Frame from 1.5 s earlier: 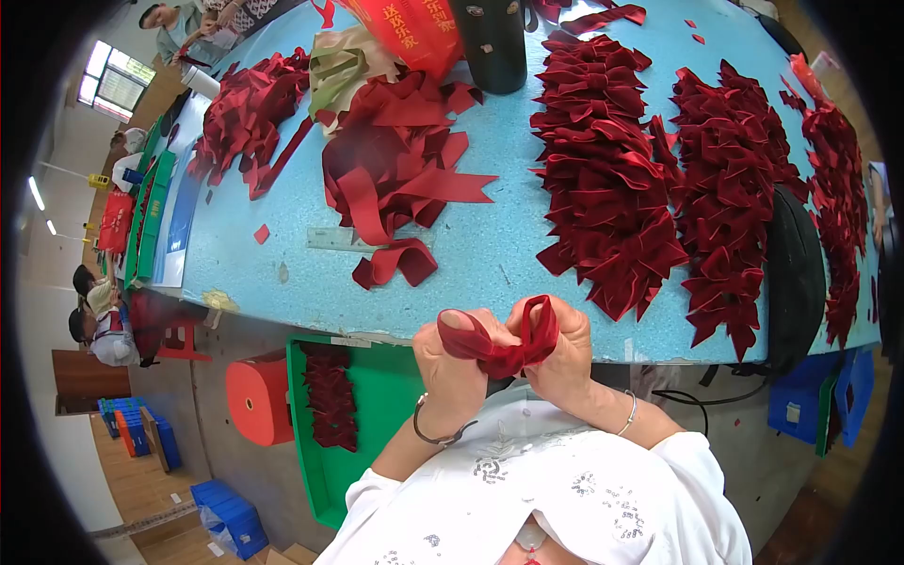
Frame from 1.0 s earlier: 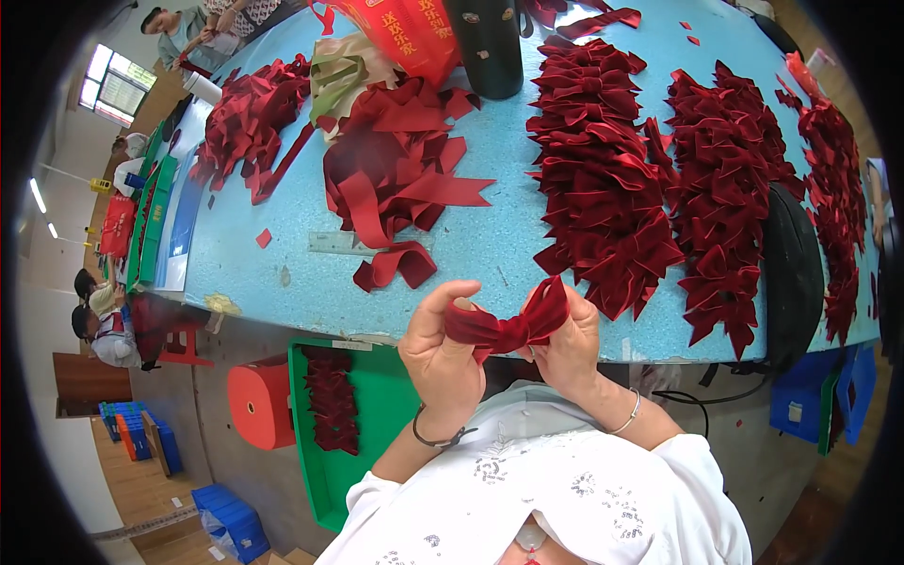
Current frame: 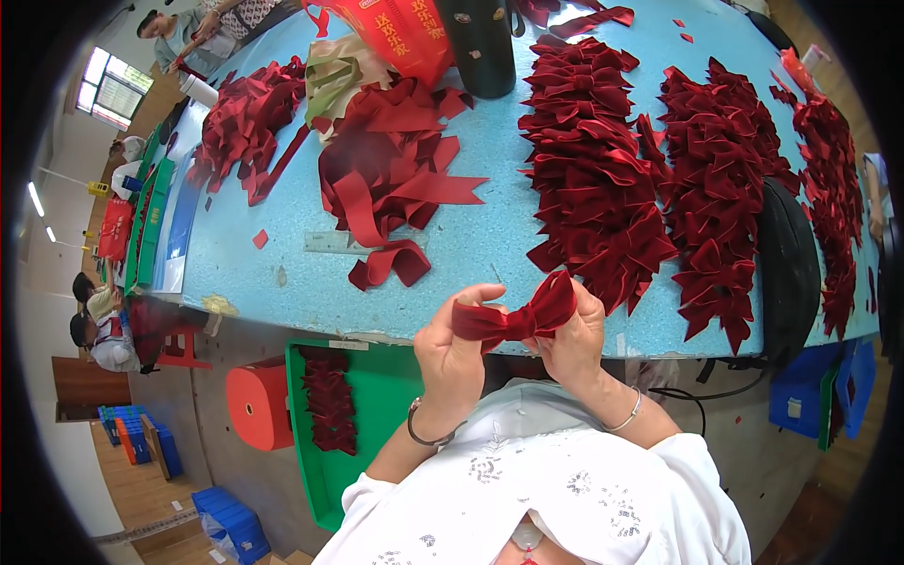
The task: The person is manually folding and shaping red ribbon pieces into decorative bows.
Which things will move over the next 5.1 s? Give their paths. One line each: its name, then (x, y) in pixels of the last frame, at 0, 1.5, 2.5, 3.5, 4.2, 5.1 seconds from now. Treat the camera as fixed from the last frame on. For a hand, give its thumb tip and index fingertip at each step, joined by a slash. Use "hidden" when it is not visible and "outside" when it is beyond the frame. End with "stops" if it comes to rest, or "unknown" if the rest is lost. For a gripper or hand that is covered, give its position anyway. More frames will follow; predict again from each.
dark red velvet ribbon bow: (518, 323) (512, 320) (527, 315) (514, 349) (510, 342) (512, 332)
left hand: (475, 303)/(492, 285) (455, 302)/(472, 271) (491, 307)/(493, 274) (487, 350)/(507, 314) (508, 348)/(521, 334) (503, 338)/(516, 322)
right hand: (556, 282)/(541, 303) (555, 281)/(540, 303) (566, 282)/(553, 288) (537, 317)/(521, 320) (534, 328)/(531, 330) (534, 318)/(533, 319)

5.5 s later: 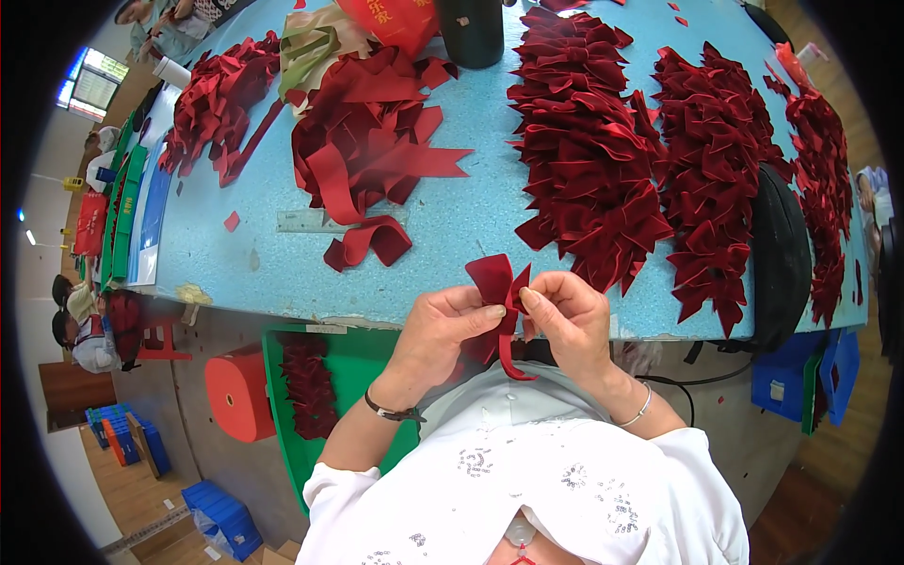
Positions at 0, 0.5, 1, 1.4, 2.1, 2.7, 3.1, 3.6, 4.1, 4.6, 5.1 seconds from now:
dark red velvet ribbon bow: (506, 311) (507, 311) (491, 291) (492, 299) (486, 311) (498, 338) (503, 339) (504, 333) (500, 329) (506, 317) (502, 319)
left hand: (497, 313)/(507, 295) (508, 320)/(511, 300) (492, 285)/(493, 267) (485, 292)/(483, 270) (492, 313)/(490, 284) (512, 351)/(512, 341) (513, 351)/(510, 347) (508, 349)/(494, 346) (509, 337)/(514, 335) (514, 316)/(501, 338) (499, 318)/(517, 314)
right hand: (528, 295)/(527, 295) (521, 304)/(520, 289) (517, 321)/(525, 309) (520, 312)/(520, 310) (503, 332)/(503, 330) (520, 315)/(523, 297) (523, 334)/(527, 315) (516, 299)/(523, 303) (525, 292)/(524, 279) (527, 274)/(519, 275) (538, 296)/(529, 272)

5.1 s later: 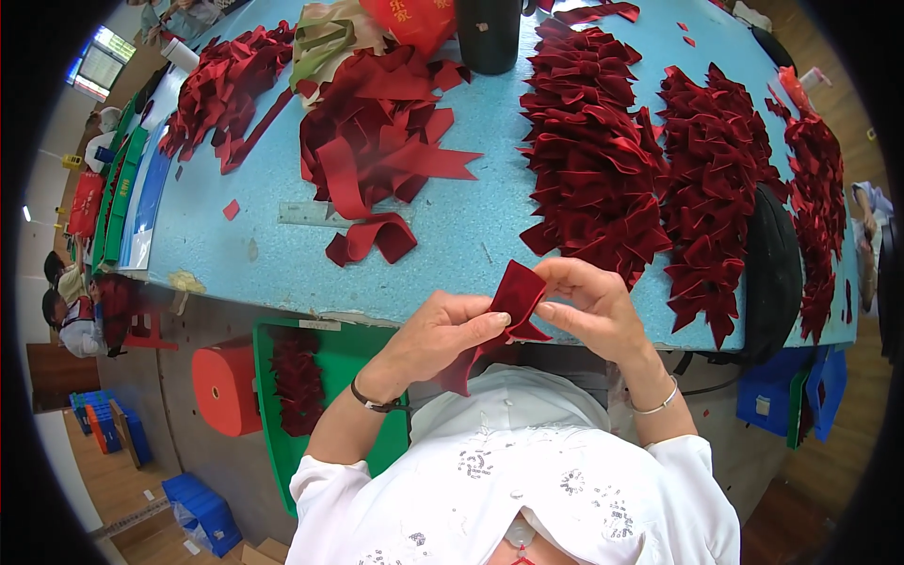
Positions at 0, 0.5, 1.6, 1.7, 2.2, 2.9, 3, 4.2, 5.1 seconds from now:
dark red velvet ribbon bow: (506, 321) (516, 331) (524, 316) (521, 317) (516, 305) (508, 302) (510, 306) (505, 290) (504, 310)
left hand: (503, 320)/(520, 316) (518, 326)/(513, 348) (527, 319)/(522, 341) (523, 317)/(526, 335) (504, 306)/(513, 318) (501, 299)/(514, 293) (501, 300)/(515, 293) (497, 291)/(491, 269) (504, 303)/(504, 288)
right hand: (543, 299)/(534, 276) (543, 287)/(532, 272) (532, 280)/(524, 271) (533, 282)/(526, 269) (535, 307)/(539, 300) (531, 292)/(528, 294) (532, 292)/(528, 294) (524, 324)/(534, 311) (528, 311)/(523, 307)

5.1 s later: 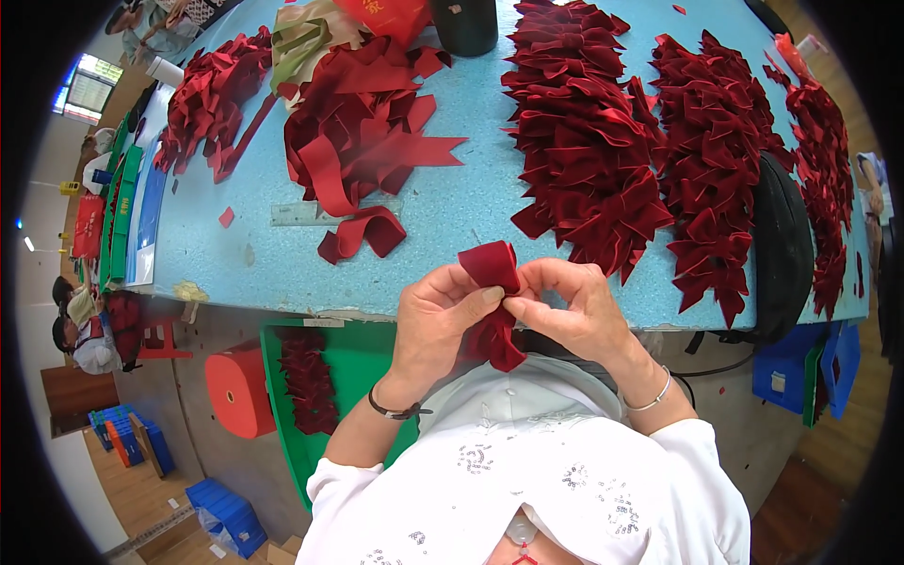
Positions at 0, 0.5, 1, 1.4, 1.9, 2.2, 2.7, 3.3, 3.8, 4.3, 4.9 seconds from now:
dark red velvet ribbon bow: (497, 299) (493, 289) (494, 285) (494, 287) (516, 288) (545, 294) (538, 301) (519, 258) (504, 290) (499, 286) (494, 281)
left hand: (495, 292)/(495, 276) (486, 276)/(480, 260) (473, 279)/(475, 259) (474, 268)/(479, 264) (499, 275)/(503, 269) (502, 298)/(506, 283) (486, 280)/(505, 279) (494, 280)/(500, 257) (512, 289)/(521, 274) (508, 292)/(508, 267) (484, 277)/(498, 271)
right hand: (522, 299)/(517, 295) (514, 308)/(525, 295) (525, 308)/(530, 305) (520, 306)/(522, 306) (524, 290)/(524, 277) (546, 262)/(548, 255) (543, 277)/(549, 271) (547, 271)/(556, 253) (532, 274)/(533, 263) (536, 265)/(537, 237) (524, 274)/(528, 244)

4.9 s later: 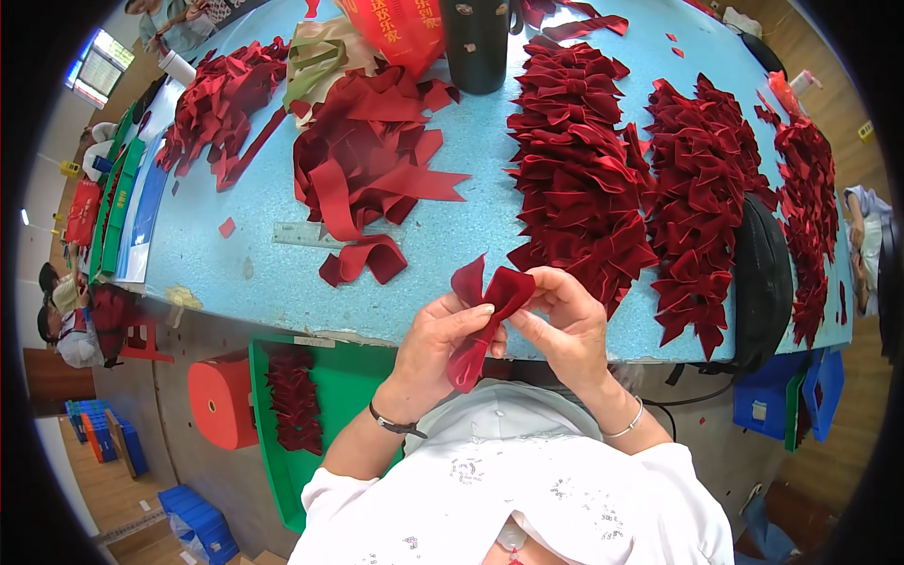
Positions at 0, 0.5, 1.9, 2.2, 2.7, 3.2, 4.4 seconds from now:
dark red velvet ribbon bow: (492, 312) (495, 319) (491, 316) (497, 322) (493, 317) (501, 317) (511, 344)
left hand: (483, 308)/(495, 303) (500, 319)/(505, 312) (491, 309)/(498, 306) (500, 312)/(491, 297) (496, 311)/(476, 293) (507, 316)/(483, 299) (487, 344)/(501, 335)
right hand: (519, 307)/(524, 279) (522, 305)/(532, 276) (529, 317)/(525, 296) (530, 318)/(528, 300) (536, 313)/(540, 296) (536, 304)/(541, 288) (524, 351)/(540, 335)

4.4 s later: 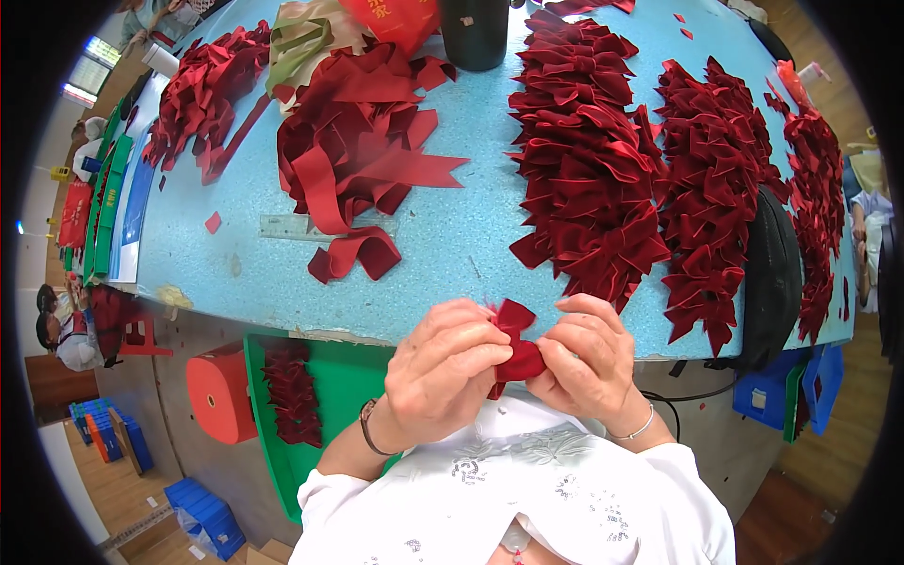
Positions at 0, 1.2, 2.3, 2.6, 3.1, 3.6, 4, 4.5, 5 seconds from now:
dark red velvet ribbon bow: (514, 350) (513, 364) (508, 339) (513, 341) (502, 338) (510, 373) (510, 360) (504, 348) (493, 308)
left hand: (488, 350)/(504, 344) (497, 332)/(494, 301) (510, 342)/(522, 325) (511, 343)/(521, 331) (501, 338)/(512, 328) (512, 378)/(522, 375) (512, 359)/(515, 357) (501, 345)/(512, 343) (494, 306)/(506, 289)
right hand: (528, 355)/(546, 342) (535, 338)/(540, 320) (543, 318)/(547, 293) (543, 319)/(542, 305) (538, 320)/(537, 299) (524, 363)/(522, 333) (524, 327)/(538, 316) (539, 301)/(533, 287) (522, 301)/(521, 279)

